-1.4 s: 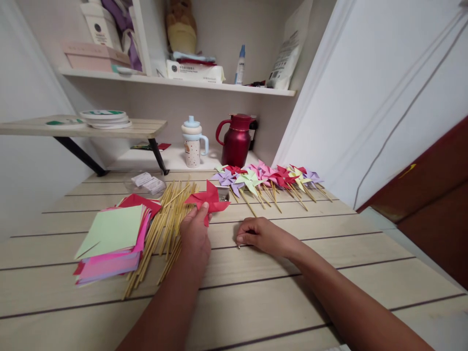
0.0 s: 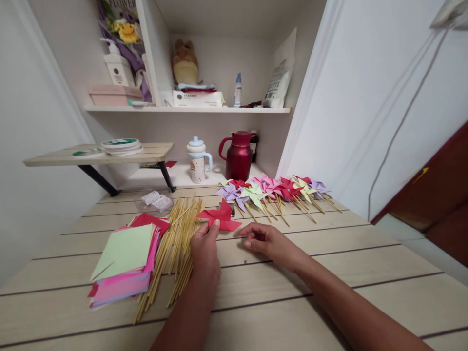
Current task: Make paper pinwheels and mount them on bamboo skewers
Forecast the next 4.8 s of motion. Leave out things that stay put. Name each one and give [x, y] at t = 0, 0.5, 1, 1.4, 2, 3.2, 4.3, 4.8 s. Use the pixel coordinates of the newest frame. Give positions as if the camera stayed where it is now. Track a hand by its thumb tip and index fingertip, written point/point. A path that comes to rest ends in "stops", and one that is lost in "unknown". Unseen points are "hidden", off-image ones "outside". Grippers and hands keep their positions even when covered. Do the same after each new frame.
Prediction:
red paper pinwheel: [220, 217] [218, 216] [218, 215] [218, 215] [218, 216] [218, 215] [237, 220] [241, 220]
left hand: [220, 220]/[217, 220] [219, 220]/[215, 221] [218, 221]/[215, 222] [217, 220]/[215, 222] [218, 220]/[215, 222] [218, 220]/[215, 221] [237, 223]/[235, 222] [241, 224]/[239, 227]
right hand: [242, 244]/[241, 241] [256, 266]/[254, 262] [250, 273]/[251, 266] [246, 267]/[247, 264] [250, 265]/[248, 263] [254, 263]/[251, 266] [249, 230]/[252, 232] [248, 231]/[250, 234]

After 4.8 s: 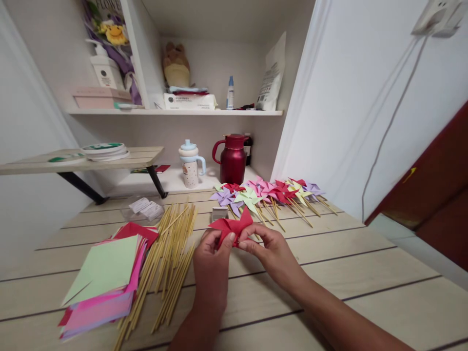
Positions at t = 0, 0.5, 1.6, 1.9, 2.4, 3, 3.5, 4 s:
red paper pinwheel: [233, 229] [235, 230] [238, 231] [239, 233] [239, 232] [242, 232] [248, 238] [246, 238]
right hand: [239, 242]/[242, 245] [241, 241]/[243, 244] [244, 238]/[248, 243] [244, 236]/[248, 239] [244, 236]/[249, 207] [244, 237]/[241, 230] [246, 237]/[247, 234] [246, 237]/[248, 233]

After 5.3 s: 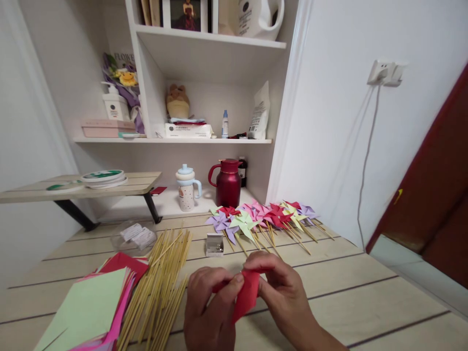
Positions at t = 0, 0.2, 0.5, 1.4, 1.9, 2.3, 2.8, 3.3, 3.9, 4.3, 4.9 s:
red paper pinwheel: [246, 292] [248, 289] [247, 293] [247, 280] [248, 290] [248, 291] [247, 267] [244, 274] [248, 286] [248, 267] [253, 258]
left hand: [230, 288]/[244, 284] [231, 288]/[241, 285] [232, 289]/[242, 284] [229, 280]/[238, 276] [225, 289]/[243, 283] [224, 288]/[241, 284] [225, 262]/[218, 250] [231, 273]/[228, 255] [231, 286]/[244, 277] [222, 275]/[227, 263] [166, 261]/[180, 252]
right hand: [248, 277]/[248, 272] [250, 278]/[251, 280] [255, 276]/[251, 285] [246, 277]/[246, 269] [247, 283]/[252, 281] [251, 281]/[250, 285] [242, 264]/[243, 264] [253, 268]/[248, 271] [258, 275]/[248, 278] [254, 260]/[250, 263] [255, 252]/[255, 252]

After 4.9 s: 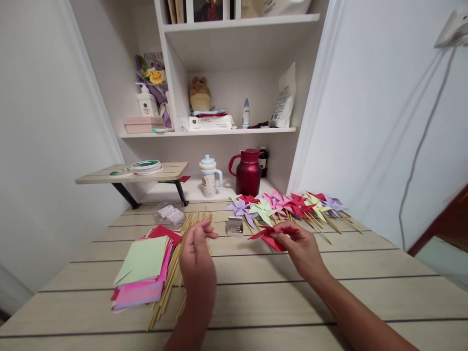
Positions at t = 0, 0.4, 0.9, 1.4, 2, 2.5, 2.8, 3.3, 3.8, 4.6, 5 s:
red paper pinwheel: [271, 237] [276, 232] [274, 233] [273, 235] [273, 235] [273, 235] [274, 232] [281, 224] [280, 228] [278, 228] [280, 223]
bamboo skewer: hidden hidden hidden hidden hidden hidden hidden [234, 274] [235, 277] [237, 265] [239, 254]
left hand: [200, 228]/[209, 225] [183, 234]/[187, 234] [185, 251]/[190, 257] [190, 266]/[186, 269] [184, 267]/[184, 265] [179, 267]/[179, 279] [189, 263]/[190, 275] [230, 281]/[229, 276] [229, 267]/[224, 267] [240, 267]/[243, 274] [239, 254]/[241, 257]
right hand: [272, 232]/[273, 232] [276, 230]/[275, 229] [274, 231]/[275, 230] [273, 232]/[273, 231] [274, 231]/[272, 229] [274, 231]/[272, 229] [276, 229]/[275, 228] [285, 223]/[283, 222] [282, 225]/[281, 224] [281, 226]/[281, 224] [284, 223]/[284, 221]

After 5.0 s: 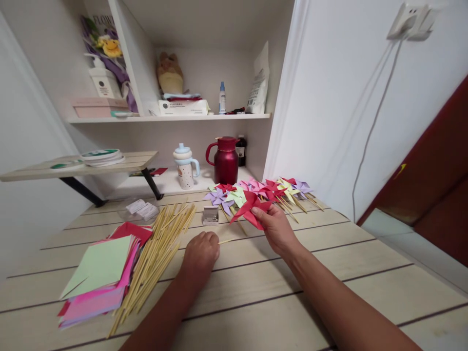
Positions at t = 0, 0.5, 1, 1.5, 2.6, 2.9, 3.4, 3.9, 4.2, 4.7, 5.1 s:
red paper pinwheel: [250, 210] [249, 208] [250, 208] [251, 213] [239, 244] stops
bamboo skewer: [214, 244] [222, 242] [224, 239] [205, 228] [210, 231] [209, 232] [210, 240] [215, 234] [215, 233] [221, 237] [221, 237]
left hand: [213, 244]/[216, 246] [218, 241]/[222, 242] [223, 241]/[229, 236] [211, 224]/[214, 222] [217, 231]/[217, 226] [212, 226]/[219, 226] [214, 228]/[221, 231] [219, 232]/[221, 233] [219, 233]/[219, 234] [223, 243]/[224, 240] [223, 239]/[224, 239]
right hand: [253, 209]/[254, 207] [247, 210]/[249, 215] [246, 211]/[249, 214] [250, 212]/[251, 210] [239, 239]/[233, 235] stops

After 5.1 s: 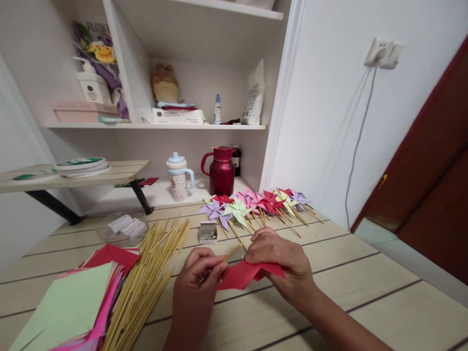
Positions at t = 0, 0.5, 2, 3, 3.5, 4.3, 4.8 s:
bamboo skewer: [224, 261] [227, 264] [227, 263] [228, 264] [230, 270] [231, 265] [231, 265]
left hand: [226, 265]/[227, 264] [226, 270]/[231, 268] [218, 273]/[229, 263] [207, 280]/[222, 264] [214, 283]/[229, 271] stops
right hand: [249, 265]/[246, 265] [246, 264]/[247, 263] [251, 257]/[247, 263] [253, 260]/[246, 254] [262, 264]/[251, 264] [258, 256]/[249, 252] [260, 255]/[250, 257]

